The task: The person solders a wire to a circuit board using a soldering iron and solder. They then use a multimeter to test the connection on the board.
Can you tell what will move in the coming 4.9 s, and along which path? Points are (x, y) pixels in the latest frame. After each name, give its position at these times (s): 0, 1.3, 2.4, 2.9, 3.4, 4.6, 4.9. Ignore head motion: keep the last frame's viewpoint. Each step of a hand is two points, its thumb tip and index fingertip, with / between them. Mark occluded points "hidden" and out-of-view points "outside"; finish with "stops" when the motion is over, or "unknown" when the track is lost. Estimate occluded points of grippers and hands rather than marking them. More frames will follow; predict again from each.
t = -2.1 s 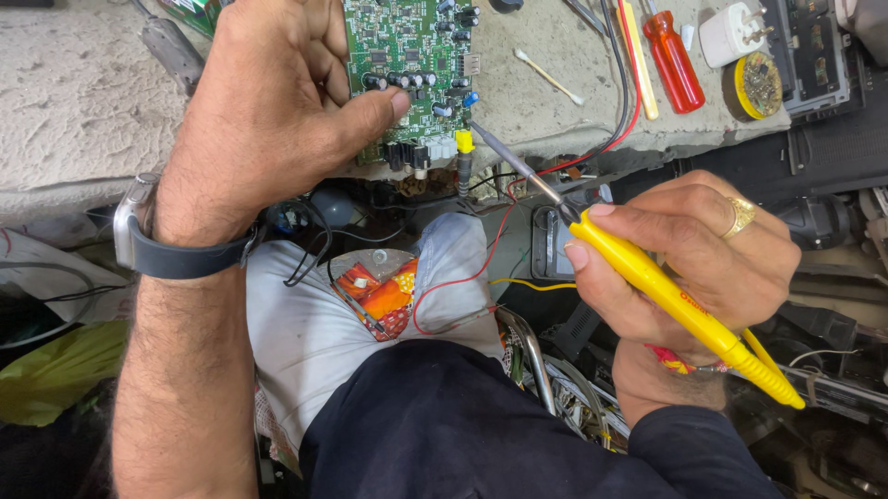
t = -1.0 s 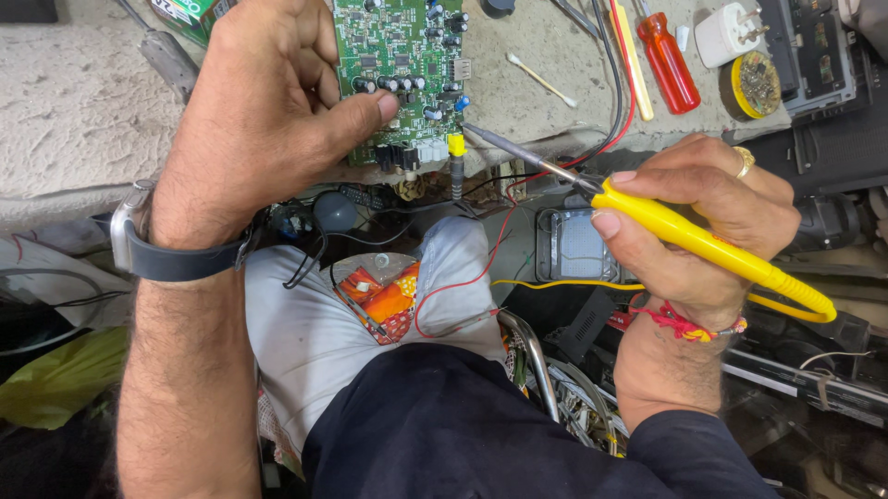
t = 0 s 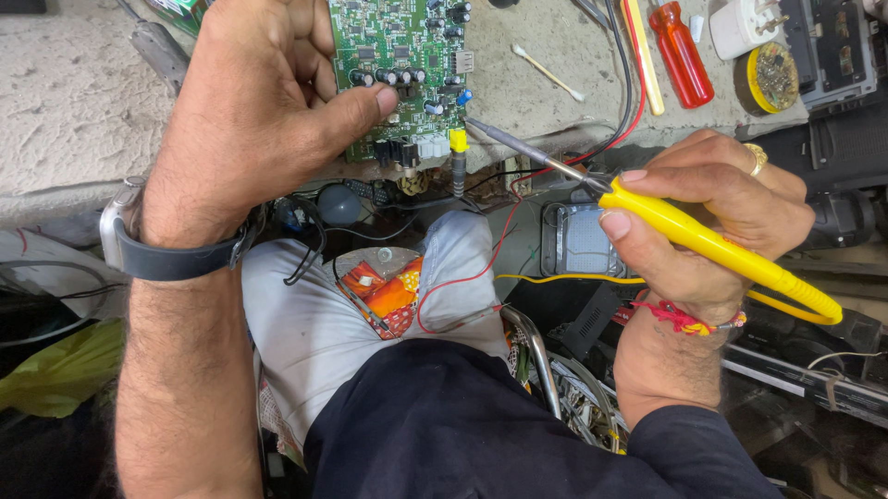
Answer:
green circuit board: (400, 58) (403, 57) (409, 46) (402, 38) (404, 38) (401, 47) (399, 47)
yellow soldering iron: (648, 211) (753, 200) (691, 10) outside outside (643, 5) (818, 62)
left hand: (389, 96)/(339, 84) (394, 93)/(337, 70) (393, 87)/(342, 50) (393, 74)/(337, 39) (390, 76)/(337, 40) (390, 89)/(333, 54) (386, 85)/(329, 55)
right hand: (610, 207)/(633, 170) (767, 210)/(791, 166) outside/(685, 12) outside/(641, 9) outside/(637, 0) outside/(663, 12) (876, 55)/(802, 63)

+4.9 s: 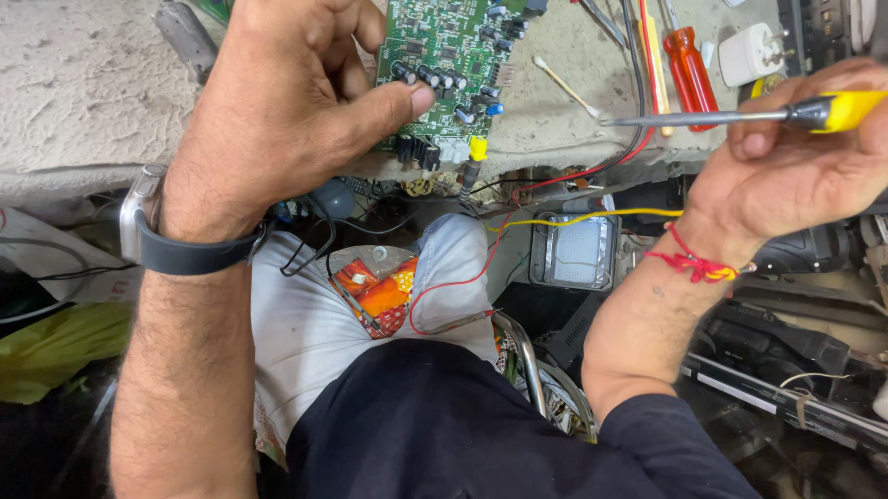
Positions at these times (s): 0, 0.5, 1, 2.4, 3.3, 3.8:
yellow soldering iron: (839, 111) (669, 227) (651, 235) (644, 242) (656, 264) (666, 272)
right hand: outside/(823, 109) (687, 241)/(682, 210) (649, 246)/(664, 213) (635, 251)/(652, 216) (612, 261)/(641, 220) (632, 267)/(658, 230)

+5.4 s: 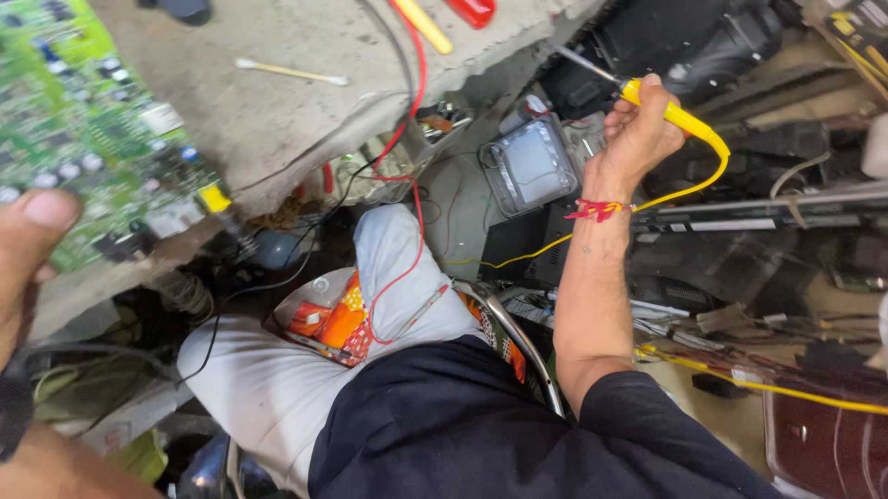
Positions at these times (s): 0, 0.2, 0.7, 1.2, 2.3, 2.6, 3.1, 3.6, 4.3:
green circuit board: (76, 132) (71, 106) (84, 104) (62, 114) (26, 110) (35, 108) (48, 110) (42, 112) (52, 113)
yellow soldering iron: (638, 94) (583, 59) (527, 55) stops
left hand: (112, 195)/(29, 149) (72, 162)/outside (84, 145)/(31, 149) (66, 158)/(1, 164) (46, 163)/outside (52, 167)/outside (65, 162)/outside outside outside
right hand: (660, 83)/(639, 94) (596, 46)/(584, 50) (571, 283)/(519, 300) (634, 413)/(583, 412) (204, 231)/(187, 149) (204, 229)/(186, 151) (201, 226)/(181, 149) (209, 215)/(179, 155) (211, 214)/(183, 153)

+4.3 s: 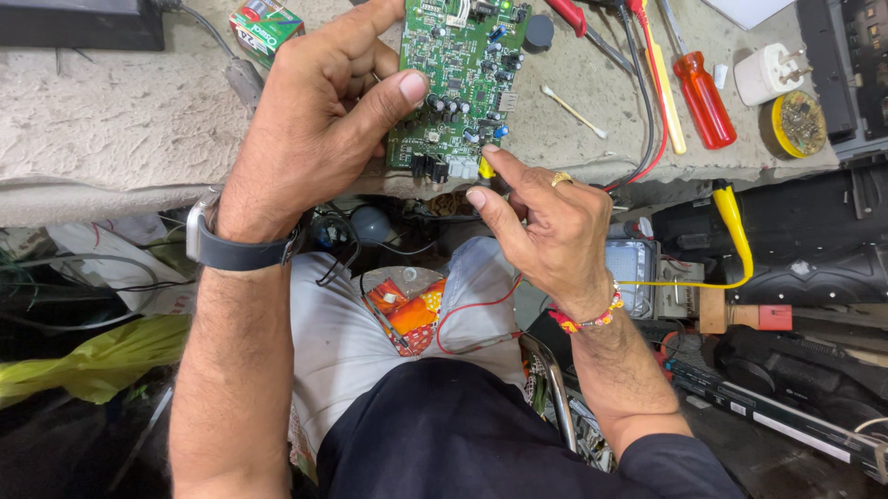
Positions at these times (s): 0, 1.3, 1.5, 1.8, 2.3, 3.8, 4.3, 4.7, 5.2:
left hand: (421, 83)/(413, 9) (420, 82)/(420, 25) (420, 85)/(420, 25) (421, 87)/(416, 21) (421, 89)/outside (407, 82)/(412, 35) (394, 78)/(394, 65) (393, 80)/(405, 37) (397, 88)/(377, 99)
right hand: (473, 193)/(491, 146) (485, 191)/(504, 150) (476, 193)/(494, 150) (468, 194)/(488, 142) (463, 253)/(486, 142) (485, 213)/(475, 148) (515, 197)/(491, 148) (526, 193)/(494, 147) (520, 208)/(494, 153)

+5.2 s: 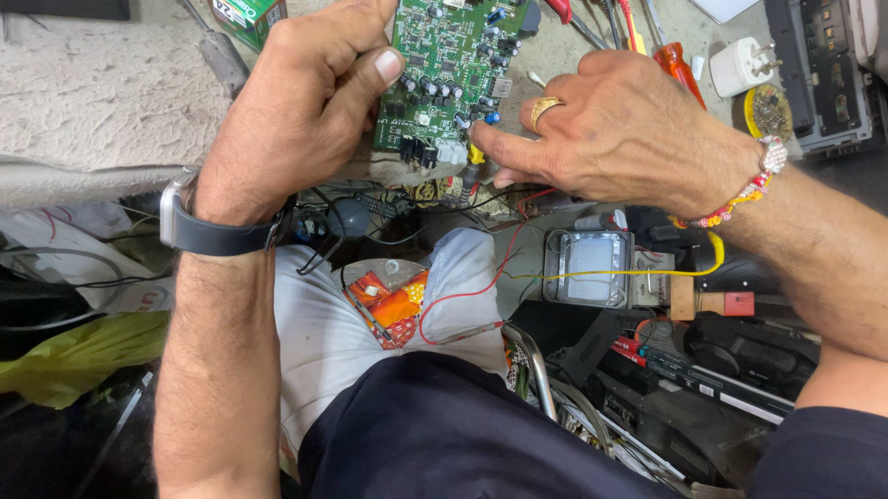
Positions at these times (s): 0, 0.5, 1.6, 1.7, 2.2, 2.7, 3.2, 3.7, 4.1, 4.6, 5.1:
green circuit board: (445, 73) (450, 77) (437, 67) (435, 63) (438, 72) (438, 75) (437, 73) (423, 66) (429, 67) (431, 69) (438, 68)
yellow soldering iron: (691, 183) (691, 183) (691, 183) (691, 183) (691, 183) (691, 183) (691, 183) (691, 183) (691, 183) (722, 213) (706, 256)
left hand: (395, 63)/(374, 74) (400, 63)/(382, 77) (384, 45)/(391, 2) (381, 43)/outside (386, 57)/(389, 57) (386, 61)/outside (390, 55)/outside (381, 54)/outside (381, 58)/outside (388, 62)/outside (394, 65)/outside
right hand: (513, 190)/(488, 134) (499, 194)/(492, 129) (472, 124)/(487, 100) (471, 123)/(486, 98) (472, 128)/(487, 104) (478, 132)/(483, 104) (475, 129)/(480, 103) (495, 133)/(502, 80) (713, 209)/(662, 207) (748, 226)/(722, 226) (708, 274)/(715, 252)

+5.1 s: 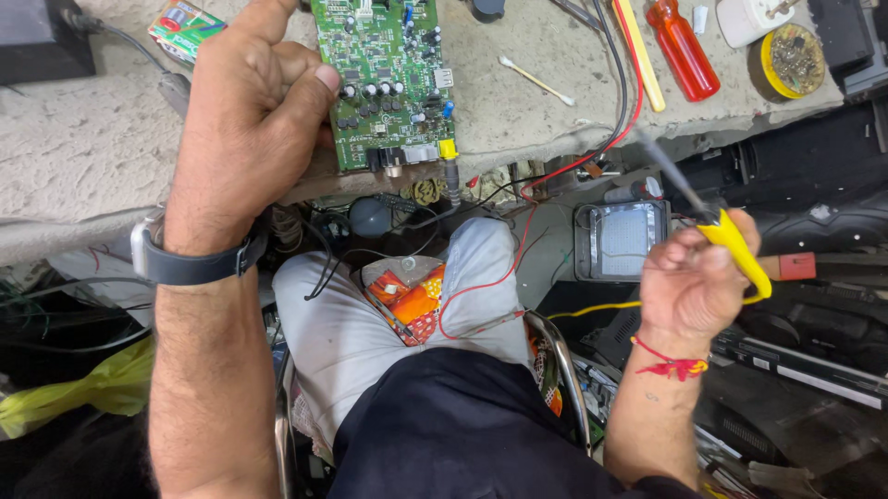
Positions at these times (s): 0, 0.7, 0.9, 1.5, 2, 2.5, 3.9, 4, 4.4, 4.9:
yellow soldering iron: (720, 230) (594, 192) (593, 188) (588, 189) (588, 189) (593, 192) (584, 192) (584, 190) (593, 189) (598, 181)
right hand: (726, 249)/(735, 223) (602, 202)/(605, 188) (601, 198)/(601, 187) (595, 198)/(595, 190) (595, 201)/(595, 190) (605, 202)/(607, 191) (606, 199)/(597, 202) (608, 196)/(597, 201) (618, 192)/(606, 204) (629, 179)/(618, 195)

